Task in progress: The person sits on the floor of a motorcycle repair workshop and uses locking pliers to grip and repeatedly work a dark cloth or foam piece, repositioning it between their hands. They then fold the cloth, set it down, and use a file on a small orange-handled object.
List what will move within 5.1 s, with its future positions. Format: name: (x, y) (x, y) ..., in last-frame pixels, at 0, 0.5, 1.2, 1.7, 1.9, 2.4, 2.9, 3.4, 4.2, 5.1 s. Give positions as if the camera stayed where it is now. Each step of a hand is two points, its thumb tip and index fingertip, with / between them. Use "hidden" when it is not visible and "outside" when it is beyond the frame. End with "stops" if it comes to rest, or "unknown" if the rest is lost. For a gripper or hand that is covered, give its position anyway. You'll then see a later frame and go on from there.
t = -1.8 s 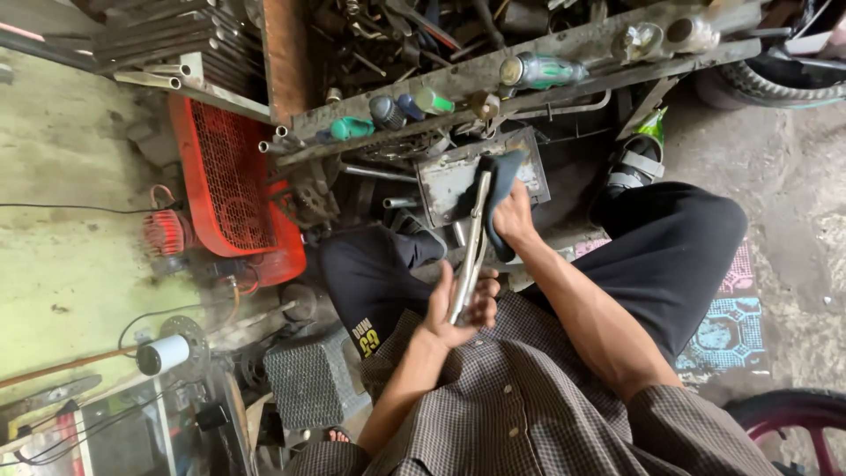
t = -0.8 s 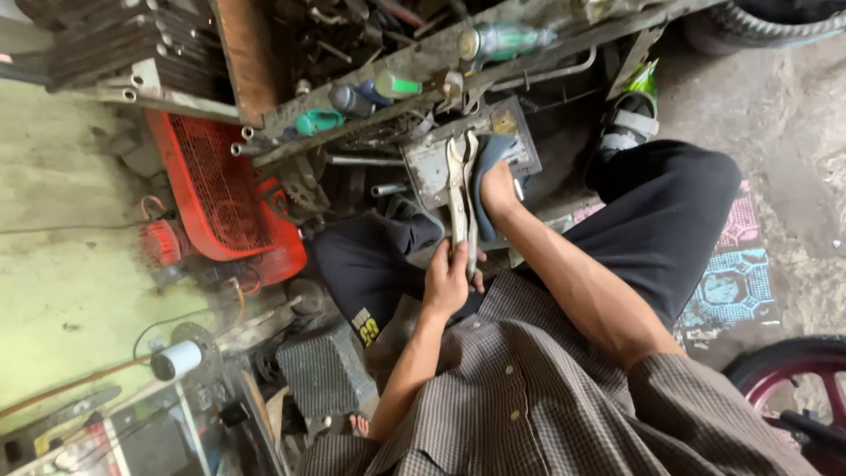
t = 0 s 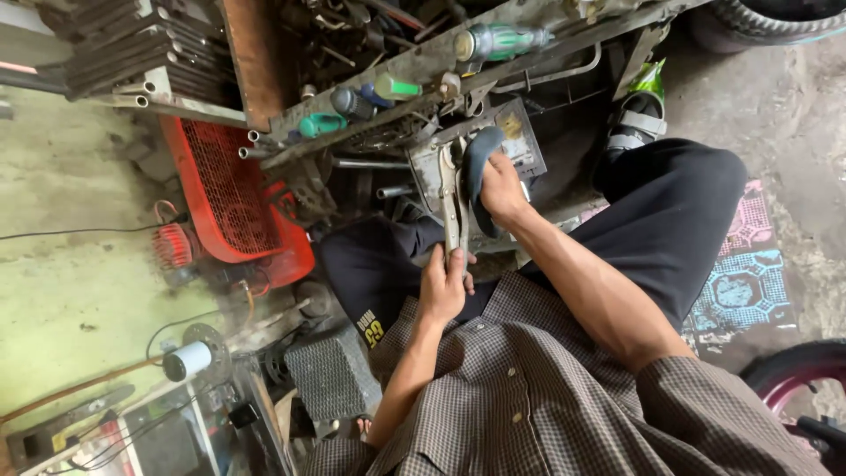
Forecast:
silver locking pliers: (453, 208) (459, 203) (463, 199) (458, 203) (449, 208) (454, 207) (450, 199) (431, 182) (469, 194) (418, 218)
dark blue-grey cloth: (480, 165) (485, 163) (502, 144) (494, 151) (479, 154) (486, 162) (486, 154) (461, 189) (466, 184) (450, 224)
left hand: (459, 250)/(465, 256) (467, 243)/(465, 248) (455, 245)/(473, 244) (455, 248)/(470, 252) (450, 251)/(465, 256) (454, 253)/(467, 254) (443, 250)/(461, 252) (439, 223)/(441, 229) (434, 219)/(424, 219) (428, 211)/(416, 181)
right hand: (475, 154)/(466, 173) (473, 153)/(468, 172) (492, 127)/(470, 139) (480, 150)/(471, 160) (465, 163)/(459, 164) (477, 159)/(473, 159) (475, 154)/(458, 163) (448, 193)/(433, 211) (464, 183)/(456, 194) (445, 231)/(434, 231)

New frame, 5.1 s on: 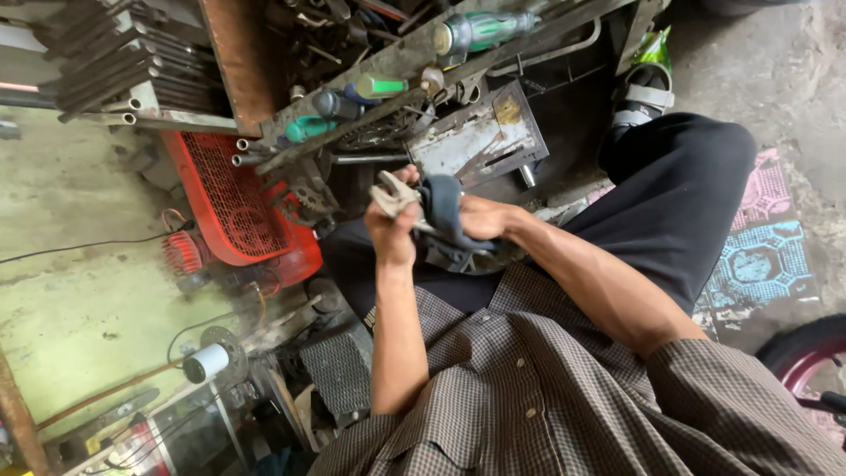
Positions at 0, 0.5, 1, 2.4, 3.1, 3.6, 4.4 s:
silver locking pliers: (412, 212) (395, 194) (398, 231) (355, 231) (334, 239) (372, 234) (372, 230)
dark blue-grey cloth: (447, 216) (440, 207) (461, 248) (439, 207) (436, 205) (438, 211) (442, 210)
left hand: (419, 205)/(407, 175) (399, 185)/(394, 170) (357, 212)/(362, 181) (348, 220)/(358, 202) (309, 235)/(330, 221) (332, 234)/(354, 225) (344, 222)/(364, 219)
right hand: (441, 223)/(431, 223) (425, 231)/(427, 223) (455, 260)/(446, 260) (435, 220)/(431, 223) (430, 232)/(424, 220) (428, 242)/(421, 230) (433, 210)/(429, 214)

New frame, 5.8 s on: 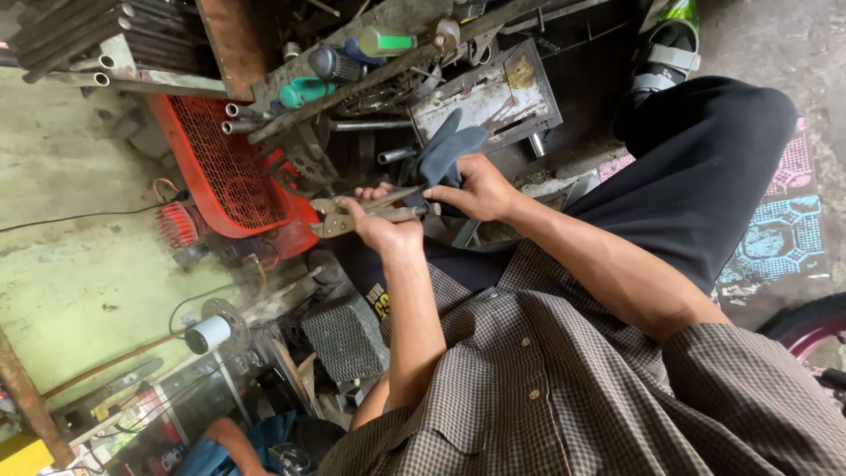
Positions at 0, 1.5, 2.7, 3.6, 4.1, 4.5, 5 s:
silver locking pliers: (370, 212) (364, 202) (456, 123) (482, 171) (506, 152) (518, 151) (517, 148)
dark blue-grey cloth: (446, 153) (467, 122) (477, 173) (523, 175) (539, 137) (530, 137) (567, 110)
left hand: (340, 201)/(363, 197) (343, 193)/(366, 185) (451, 198)/(440, 186) (460, 210)/(481, 211) (489, 206)/(487, 199) (499, 196)/(496, 194) (496, 197)/(494, 196)
right hand: (429, 194)/(432, 184) (479, 157)/(455, 142) (464, 174)/(463, 181) (534, 158)/(518, 150) (544, 127)/(539, 144) (552, 134)/(543, 132) (568, 108)/(565, 85)

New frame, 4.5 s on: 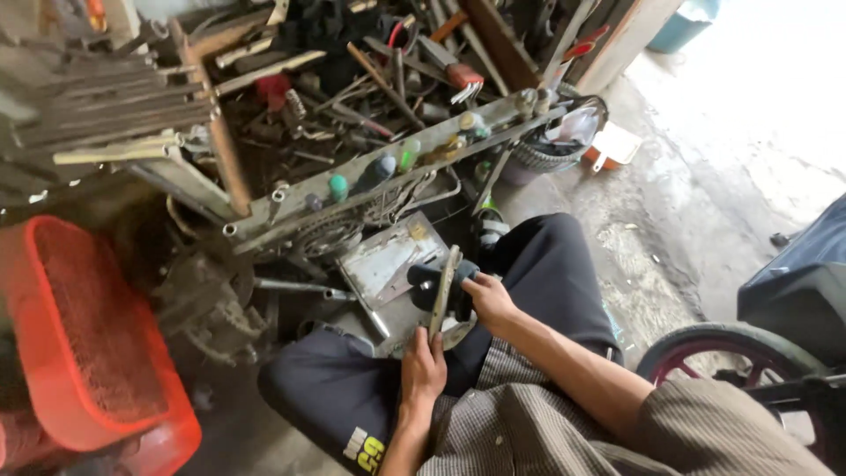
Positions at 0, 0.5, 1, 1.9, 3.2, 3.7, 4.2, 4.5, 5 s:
silver locking pliers: (443, 294) (448, 287) (434, 301) (423, 313) (439, 316) (425, 309) (437, 309) (441, 309) (437, 324)
dark blue-grey cloth: (447, 284) (473, 257) (467, 258) (431, 281) (429, 267) (453, 279) (442, 290) (460, 273) (420, 301)
left hand: (437, 333)/(430, 335) (441, 329)/(434, 333) (434, 345)/(422, 340) (422, 343)/(428, 349) (435, 349)/(440, 350) (410, 343)/(438, 339) (434, 336)/(463, 347) (435, 338)/(465, 364) (430, 348)/(462, 374)
right hand: (463, 278)/(455, 279) (475, 256)/(467, 243) (472, 249)/(463, 246) (437, 286)/(433, 277) (440, 256)/(439, 244) (451, 268)/(431, 263) (443, 269)/(434, 289) (463, 245)/(453, 268) (428, 265)/(424, 279)

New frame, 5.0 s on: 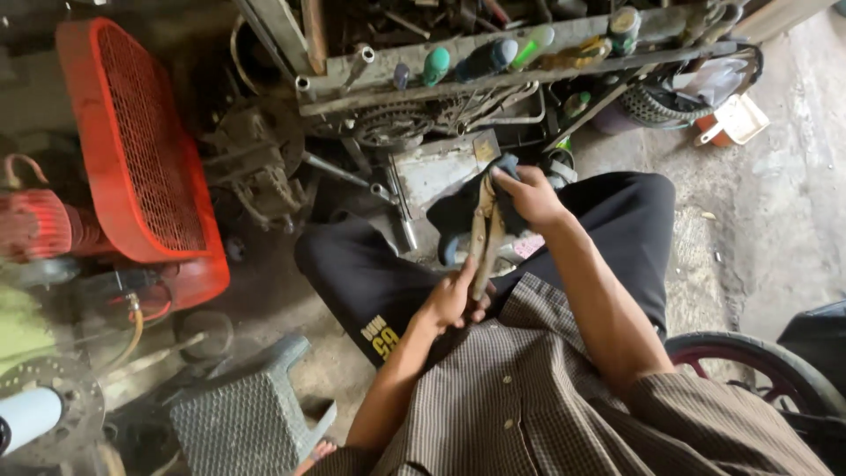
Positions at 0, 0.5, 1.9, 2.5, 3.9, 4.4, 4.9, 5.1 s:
silver locking pliers: (484, 234) (465, 218) (441, 185) (428, 188) (507, 199) (484, 195) (446, 221) (436, 223)
dark blue-grey cloth: (473, 205) (530, 154) (525, 195) (536, 208) (513, 210) (497, 230) (479, 256) (474, 266)
left hand: (469, 255)/(488, 290) (445, 258)/(475, 285) (426, 235)/(452, 255) (415, 234)/(447, 250) (488, 295)/(487, 285) (478, 310)/(490, 300) (469, 216)/(477, 217) (459, 211)/(467, 210)
right hand: (498, 171)/(487, 185) (574, 157)/(530, 144) (506, 189)/(503, 162) (493, 207)/(476, 190) (468, 195)/(457, 210) (449, 189)/(437, 176) (457, 236)/(449, 203) (472, 293)/(452, 236)

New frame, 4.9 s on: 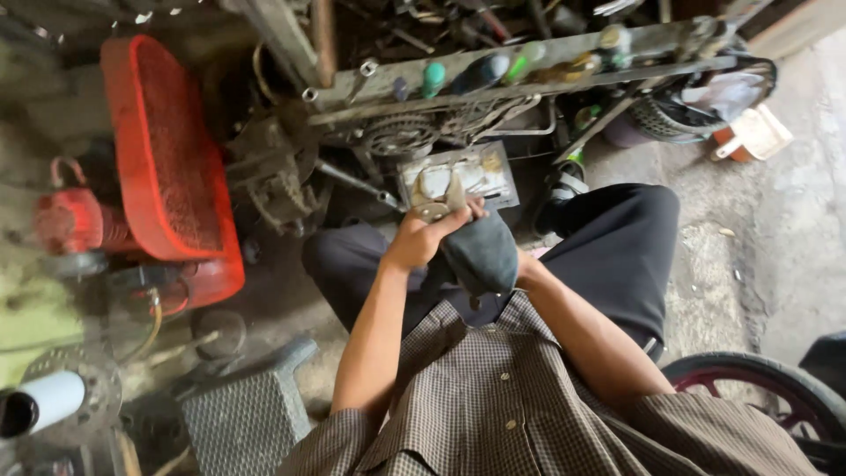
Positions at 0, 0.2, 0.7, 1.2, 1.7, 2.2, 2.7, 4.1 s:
silver locking pliers: (447, 218) (435, 220) (419, 205) (406, 204) (409, 181) (417, 184) (425, 183) (448, 187)
dark blue-grey cloth: (480, 254) (475, 263) (491, 260) (493, 238) (484, 235) (474, 248) (475, 240) (499, 200)
left hand: (466, 213)/(476, 214) (453, 207)/(463, 206) (410, 175)/(414, 172) (433, 194)/(430, 187) (421, 180)/(439, 185) (401, 188)/(424, 198) (407, 191)/(431, 173) (447, 208)/(447, 212)
right hand: (459, 234)/(451, 201) (473, 290)/(454, 234) (461, 267)/(461, 265) (456, 227)/(480, 214) (459, 239)/(454, 224) (454, 235)/(449, 220) (443, 230)/(446, 224) (458, 202)/(467, 184)

